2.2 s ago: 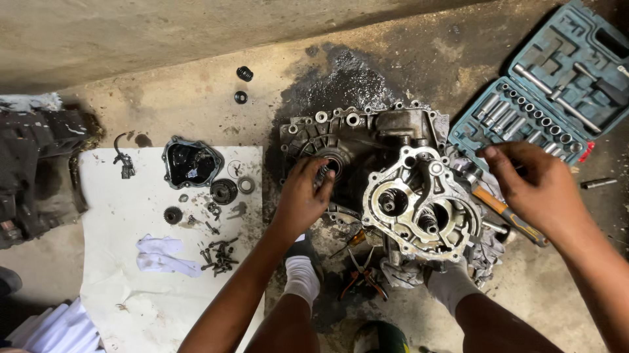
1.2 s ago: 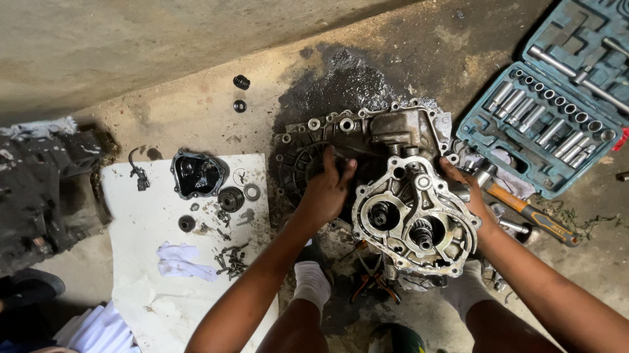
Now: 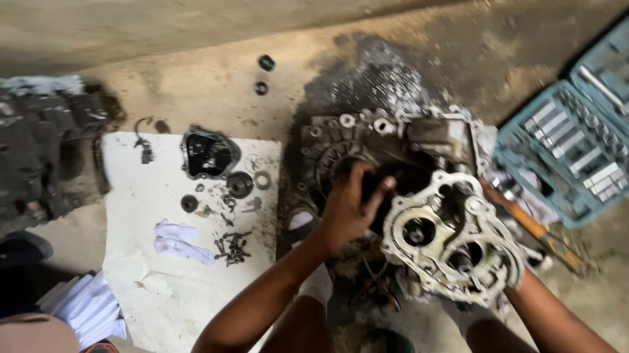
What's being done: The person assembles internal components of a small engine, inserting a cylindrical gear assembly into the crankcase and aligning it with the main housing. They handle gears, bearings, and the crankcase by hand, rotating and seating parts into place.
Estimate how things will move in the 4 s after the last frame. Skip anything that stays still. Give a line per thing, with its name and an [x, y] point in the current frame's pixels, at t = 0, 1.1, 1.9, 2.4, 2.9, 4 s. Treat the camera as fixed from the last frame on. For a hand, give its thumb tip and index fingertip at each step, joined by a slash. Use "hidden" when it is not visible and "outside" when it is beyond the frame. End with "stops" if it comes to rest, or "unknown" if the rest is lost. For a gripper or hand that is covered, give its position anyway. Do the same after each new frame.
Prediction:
left hand: [387, 182]/[371, 171] [316, 139]/[311, 168] [316, 136]/[306, 163] [307, 141]/[303, 165] [313, 144]/[306, 172] [312, 143]/[304, 171]
right hand: [473, 172]/[454, 186] [480, 145]/[471, 175] [473, 116]/[482, 148] [481, 108]/[478, 140] [488, 111]/[480, 136] [488, 108]/[478, 136]

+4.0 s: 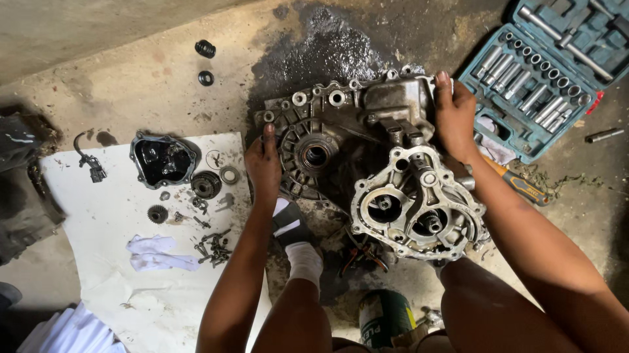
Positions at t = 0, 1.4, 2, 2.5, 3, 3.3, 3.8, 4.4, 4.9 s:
metal gearbox crankcase housing: [371, 165] [380, 161] [372, 160] [362, 162] [363, 166] [370, 160] [369, 153] [379, 147] [379, 149]
left hand: [271, 127]/[269, 158] [275, 125]/[278, 151] [343, 150]/[314, 135] [323, 143]/[296, 122] [338, 99]/[315, 84] [268, 137]/[250, 132] [284, 148]/[289, 142] [290, 142]/[313, 139] [292, 152]/[312, 147]
right hand: [438, 61]/[433, 91] [449, 70]/[448, 106] [442, 79]/[432, 111] [422, 99]/[401, 108] [425, 128]/[418, 139] [482, 133]/[477, 127] [412, 177]/[466, 167] [457, 155]/[492, 144] [452, 165]/[492, 155]

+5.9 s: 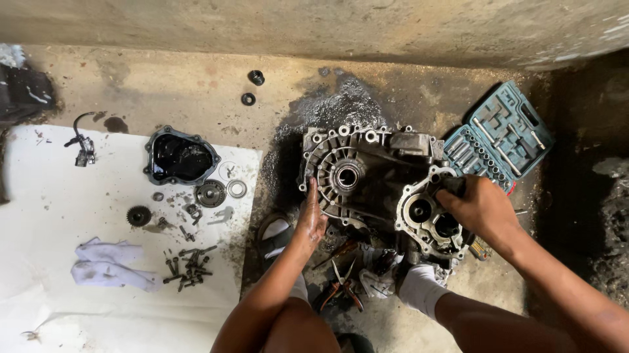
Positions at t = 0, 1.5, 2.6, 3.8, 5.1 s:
metal gearbox crankcase housing: [383, 191] [361, 197] [370, 201] [367, 203] [383, 196]
left hand: [309, 179]/[313, 184] [288, 152]/[279, 165] [290, 160]/[279, 184] [285, 159]/[275, 181] [295, 147]/[284, 169]
right hand: [442, 195]/[457, 201] [407, 186]/[403, 204] [419, 177]/[414, 201] [419, 184]/[416, 215] [433, 189]/[418, 210]

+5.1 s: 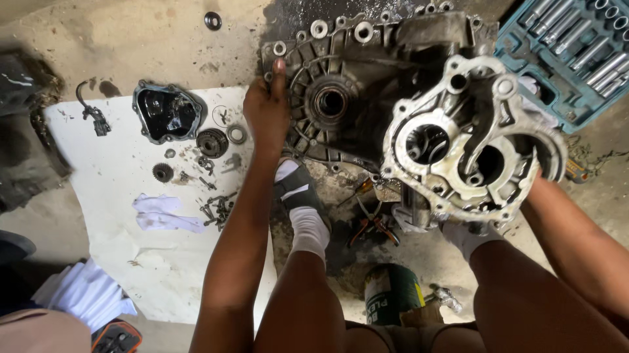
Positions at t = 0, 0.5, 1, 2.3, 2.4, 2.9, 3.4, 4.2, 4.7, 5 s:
metal gearbox crankcase housing: [408, 113] [432, 109] [403, 105] [410, 111] [413, 102] [397, 103] [392, 104] [379, 109] [379, 115] [379, 116]
left hand: [281, 66]/[279, 97] [284, 58]/[282, 83] [288, 38]/[278, 72] [279, 62]/[271, 96] [280, 59]/[277, 93] [289, 40]/[284, 71] [288, 46]/[280, 84] [279, 55]/[278, 84] [278, 60]/[275, 86] [276, 63]/[278, 79]
right hand: [499, 85]/[475, 121] [513, 73]/[486, 110] [495, 88]/[472, 123] [498, 95]/[478, 127] [494, 96]/[476, 128] [470, 79]/[457, 115] [471, 80]/[458, 114] [468, 83]/[450, 110] [466, 88]/[457, 95] [467, 92]/[453, 120]

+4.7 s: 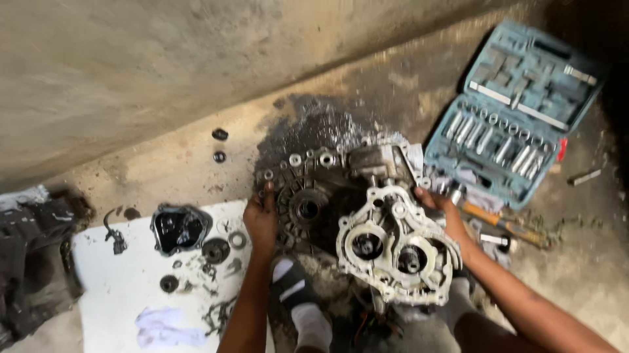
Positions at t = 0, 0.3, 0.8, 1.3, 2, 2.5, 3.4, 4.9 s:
metal gearbox crankcase housing: [356, 216] [356, 217] [359, 220] [364, 221] [344, 226] [329, 223] [342, 226] [392, 214]
left hand: [270, 183]/[269, 201] [269, 186]/[271, 195] [272, 190]/[275, 204] [273, 190]/[276, 200] [261, 192]/[260, 216] [249, 192]/[252, 213] [260, 189]/[259, 214] [282, 188]/[281, 210]
right hand: [418, 189]/[415, 193] [420, 191]/[417, 213] [419, 188]/[424, 214] [424, 193]/[424, 214] [411, 192]/[419, 220] [397, 212]/[390, 220] [437, 206]/[398, 196] [467, 199]/[454, 189]

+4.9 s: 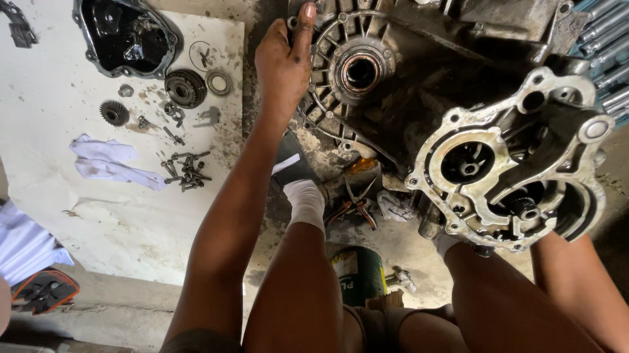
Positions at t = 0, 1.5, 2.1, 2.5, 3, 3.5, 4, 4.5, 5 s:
metal gearbox crankcase housing: [447, 108] [429, 104] [412, 101] [403, 100] [398, 102] [391, 103] [389, 87] [422, 88] [422, 88]
left hand: [311, 11]/[295, 49] [302, 13]/[289, 57] [289, 22]/[274, 65] outside/[291, 29] [287, 7]/[284, 42] [284, 19]/[278, 50] [286, 24]/[266, 36] outside [335, 90]/[266, 99]
right hand: [551, 119]/[527, 99] [523, 90]/[500, 91] [491, 95]/[472, 104] [489, 95]/[469, 110] [501, 88]/[478, 103] [493, 89]/[469, 104] [510, 96]/[495, 113] outside outside

